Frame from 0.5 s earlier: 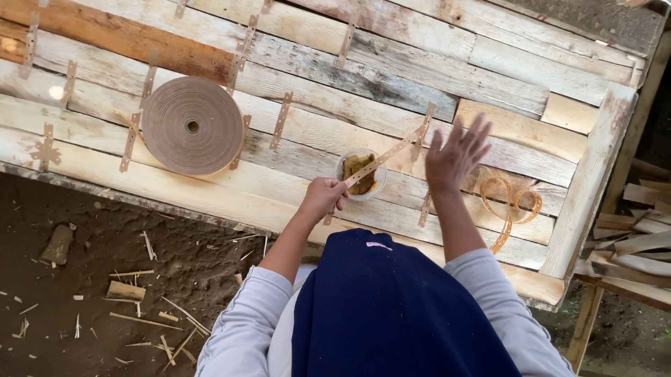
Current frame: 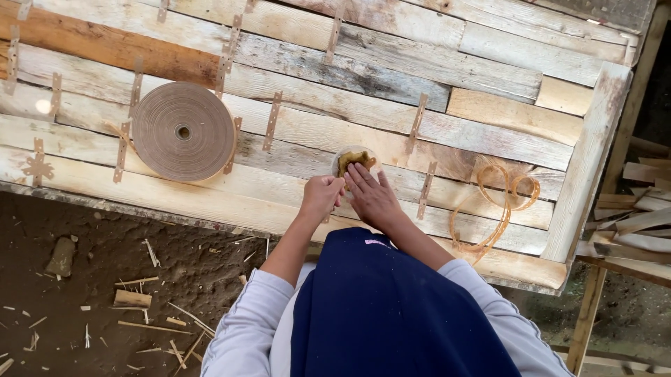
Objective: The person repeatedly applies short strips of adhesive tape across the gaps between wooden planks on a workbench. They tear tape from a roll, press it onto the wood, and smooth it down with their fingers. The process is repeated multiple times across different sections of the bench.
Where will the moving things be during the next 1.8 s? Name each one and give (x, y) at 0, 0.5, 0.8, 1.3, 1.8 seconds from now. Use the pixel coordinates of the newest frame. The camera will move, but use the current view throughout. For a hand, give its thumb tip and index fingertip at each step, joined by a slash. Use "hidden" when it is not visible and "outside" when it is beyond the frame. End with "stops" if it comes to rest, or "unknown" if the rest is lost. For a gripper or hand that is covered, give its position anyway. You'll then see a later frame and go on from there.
short perforated brown tape strip: (386, 157) (401, 161) (417, 153) (451, 101) (465, 107)
left hand: (342, 183)/(345, 195) (382, 173)/(397, 182) (408, 175)/(421, 179) (440, 110)/(443, 114) (459, 97)/(468, 86)
right hand: (349, 201)/(346, 175) (357, 202)/(357, 183) (439, 165)/(406, 141) (456, 143)/(447, 149) (463, 140)/(458, 143)

